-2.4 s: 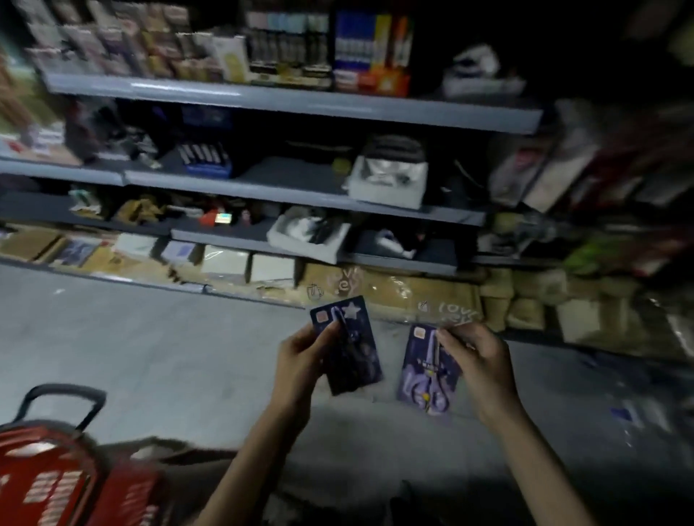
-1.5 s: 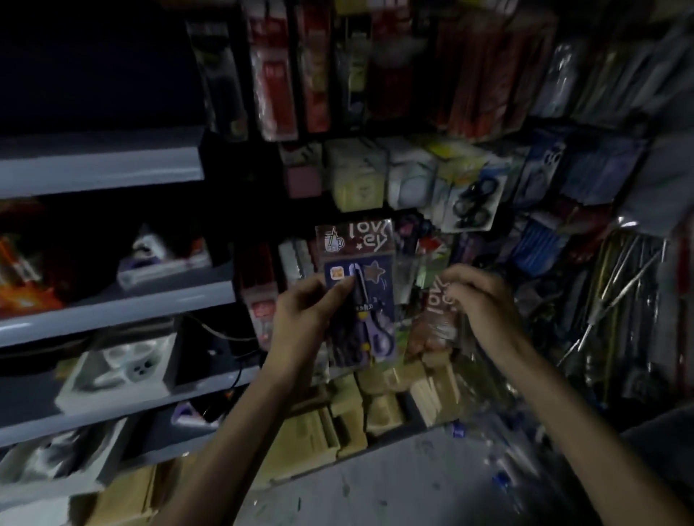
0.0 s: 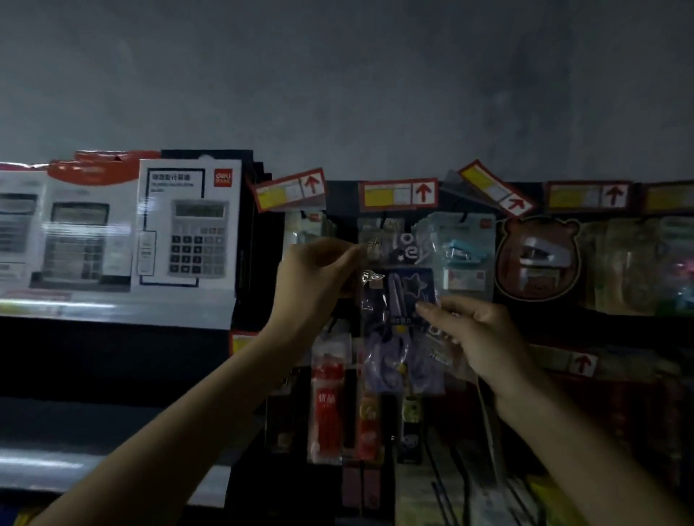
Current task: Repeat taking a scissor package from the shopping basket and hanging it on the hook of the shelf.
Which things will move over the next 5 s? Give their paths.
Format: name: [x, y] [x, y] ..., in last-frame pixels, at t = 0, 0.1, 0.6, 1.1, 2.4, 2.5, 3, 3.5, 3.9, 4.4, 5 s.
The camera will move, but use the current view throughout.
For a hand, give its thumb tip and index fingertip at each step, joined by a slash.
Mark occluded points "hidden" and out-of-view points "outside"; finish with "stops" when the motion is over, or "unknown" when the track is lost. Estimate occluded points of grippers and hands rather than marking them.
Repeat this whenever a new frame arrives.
purple scissors package: [399, 314] [401, 301] [404, 289] [395, 271] [385, 265] [387, 267] [384, 266] [381, 269] [384, 262] [384, 243] [383, 243]
purple scissors package: [485, 401] [474, 390] [479, 365] [476, 345] [463, 340] [463, 340] [463, 352] [455, 356] [465, 370] [519, 384] [529, 387]
red and yellow price tag: [398, 194] [398, 194] [401, 192] [397, 172] [398, 194] stops
left hand: [360, 248]/[363, 256] [342, 231]/[344, 230] [358, 207]/[370, 175] [356, 163]/[360, 167] [374, 280]/[355, 281] [376, 292]/[356, 290] [374, 294]/[353, 298] [377, 298]/[355, 297] [386, 279]/[373, 260] [428, 262]/[403, 220] [412, 273]/[396, 224]
right hand: [418, 305]/[423, 324] [420, 289]/[420, 306] [421, 275]/[414, 275] [404, 255]/[405, 257] [397, 252]/[411, 269] [399, 251]/[413, 271] [395, 293]/[416, 283] [399, 298]/[413, 295] [400, 286]/[414, 275] [448, 299]/[453, 292] [471, 318]/[476, 309]

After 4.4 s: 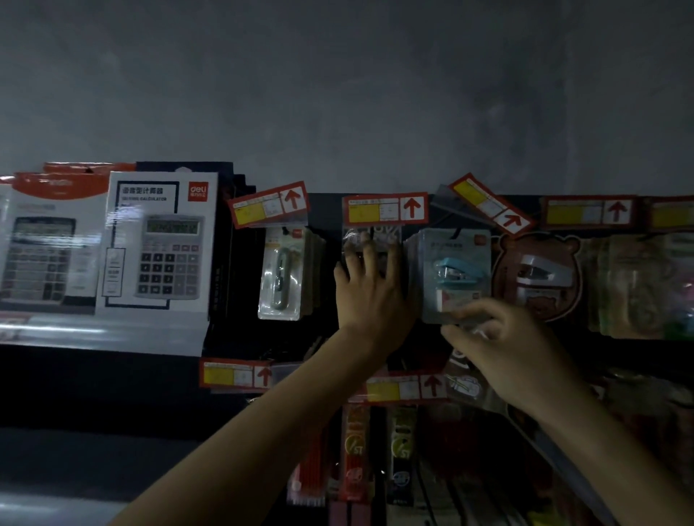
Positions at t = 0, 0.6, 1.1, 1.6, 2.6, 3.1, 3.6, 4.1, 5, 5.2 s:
purple scissors package: [372, 260] [372, 259] [369, 264] [371, 277] [350, 278] [352, 281] [354, 280] [355, 278] [355, 257] [355, 257]
purple scissors package: [518, 423] [530, 427] [538, 436] [513, 435] [303, 401] [257, 392] [256, 401] [276, 395] [369, 362] [392, 344]
left hand: [419, 281]/[392, 235] [403, 291]/[386, 239] [406, 289]/[388, 243] [413, 335]/[402, 305] [283, 357]/[301, 384] [231, 344]/[257, 361] [228, 355]/[256, 350] [258, 339]/[276, 340] [340, 286]/[348, 299] [359, 274]/[359, 276]
right hand: [438, 324]/[444, 316] [465, 345]/[470, 335] [466, 347]/[472, 336] [439, 349]/[445, 342] [347, 300]/[323, 335] [305, 327]/[332, 312] [305, 324]/[333, 318] [323, 334]/[331, 315] [392, 348]/[383, 345] [404, 329]/[396, 327]

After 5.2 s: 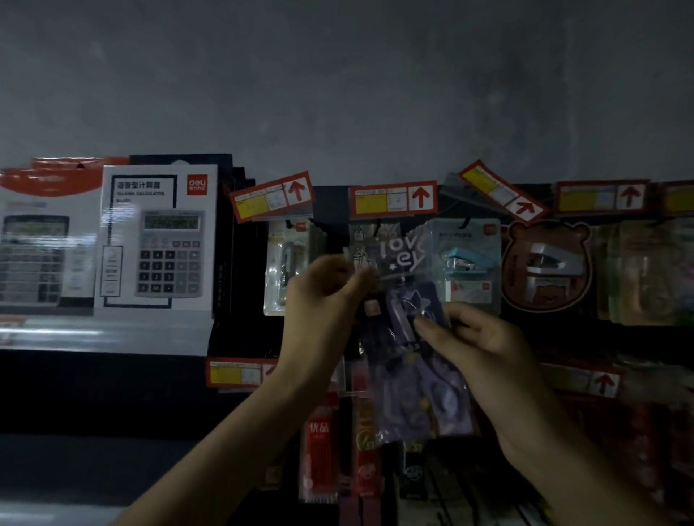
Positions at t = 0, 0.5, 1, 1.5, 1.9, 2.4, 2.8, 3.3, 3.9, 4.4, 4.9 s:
purple scissors package: [408, 338] [426, 323] [397, 283] [391, 282] [388, 289] [383, 289] [380, 282] [378, 274] [380, 266] [376, 254] [374, 258]
red and yellow price tag: [393, 200] [397, 196] [396, 177] [399, 184] [393, 199] stops
left hand: [371, 267]/[371, 269] [350, 252]/[364, 191] [349, 171]/[355, 167] [357, 193]/[359, 184] [371, 296]/[362, 256] [382, 330]/[372, 279] [380, 335]/[376, 296] [381, 339]/[380, 323] [383, 307]/[379, 248] [413, 285]/[393, 235] [417, 280]/[394, 234]
right hand: [420, 322]/[411, 320] [436, 292]/[426, 288] [403, 265]/[404, 274] [397, 261]/[390, 271] [401, 272]/[393, 278] [406, 293]/[414, 279] [405, 300]/[398, 286] [385, 313]/[392, 282] [392, 325]/[387, 270] [424, 313]/[416, 286] [433, 324]/[424, 300]

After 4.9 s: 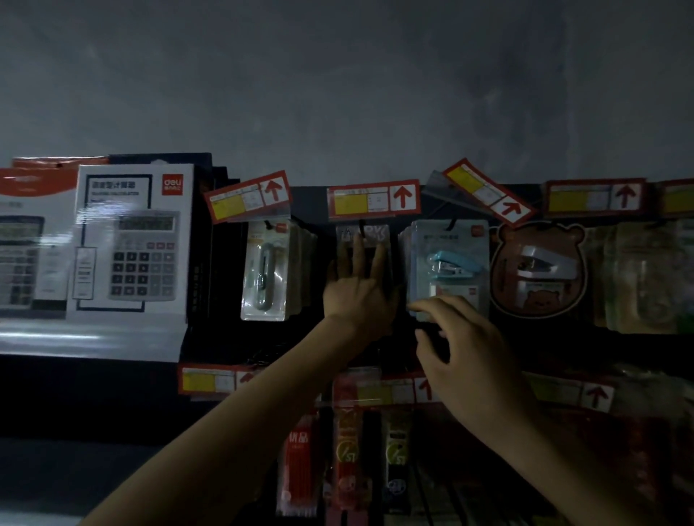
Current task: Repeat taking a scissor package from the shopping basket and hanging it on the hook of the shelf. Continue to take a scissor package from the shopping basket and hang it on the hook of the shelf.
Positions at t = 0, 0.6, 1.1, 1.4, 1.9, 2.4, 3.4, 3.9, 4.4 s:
purple scissors package: [363, 260] [360, 287] [360, 287] hidden hidden hidden hidden hidden hidden
left hand: [403, 284]/[381, 236] [365, 381]/[356, 340] outside outside unknown
right hand: [414, 331]/[405, 305] [394, 367]/[393, 343] outside/[335, 525] outside unknown

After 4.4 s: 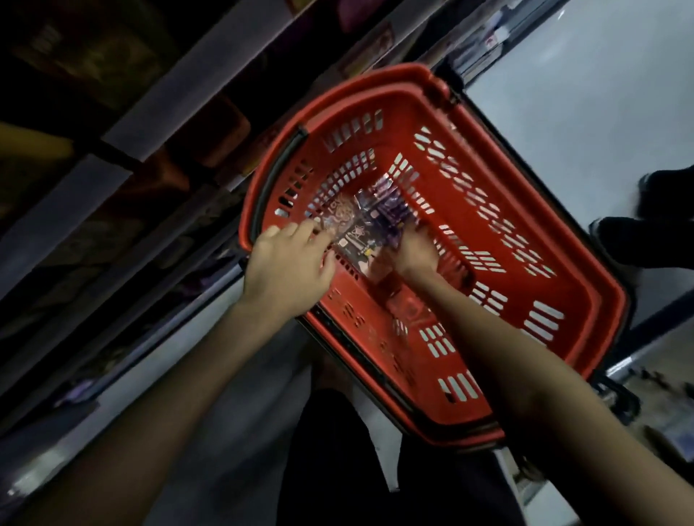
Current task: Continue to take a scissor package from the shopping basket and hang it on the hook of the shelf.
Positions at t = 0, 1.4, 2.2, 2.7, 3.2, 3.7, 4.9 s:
purple scissors package: [388, 212] [383, 222] [319, 198] [330, 194] [341, 210] [485, 272] outside
pink scissors package with dark card: [358, 241] hidden [372, 232] [382, 238] [499, 282] [682, 497] hidden
left hand: [328, 250]/[320, 240] [398, 235]/[378, 212] [335, 208]/[332, 215] [342, 208]/[336, 213] [356, 224]/[353, 219] [512, 298]/[514, 286] unknown
right hand: [390, 245]/[412, 220] [392, 267]/[389, 259] [370, 264]/[401, 231] [387, 269]/[393, 259] [490, 272]/[487, 273] [657, 476]/[653, 474] unknown

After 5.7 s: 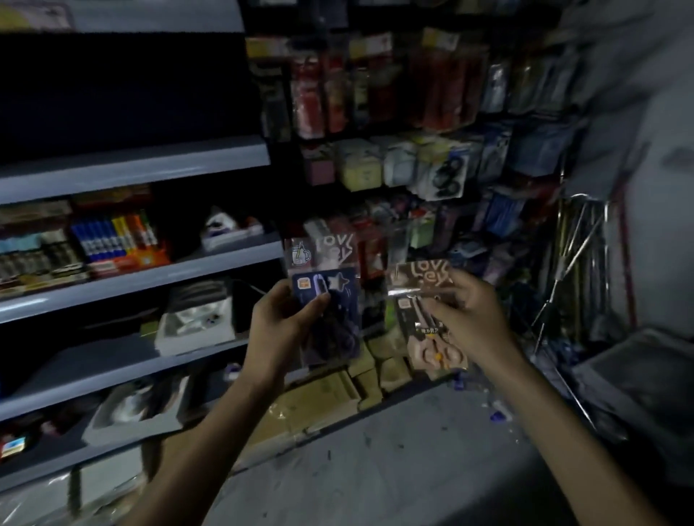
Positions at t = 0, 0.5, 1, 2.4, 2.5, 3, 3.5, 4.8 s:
purple scissors package: [324, 298] [410, 205] [412, 144] [370, 18] [372, 10] outside outside outside
pink scissors package with dark card: [427, 317] [481, 238] [473, 157] [404, 56] [406, 52] [406, 40] [386, 23] [409, 42]
left hand: [322, 298]/[319, 283] [404, 193]/[403, 191] [407, 133]/[401, 123] outside outside outside outside outside
right hand: [427, 298]/[421, 282] [467, 184]/[465, 211] [437, 110]/[433, 116] [375, 9]/[375, 11] [376, 1]/[377, 6] outside outside outside

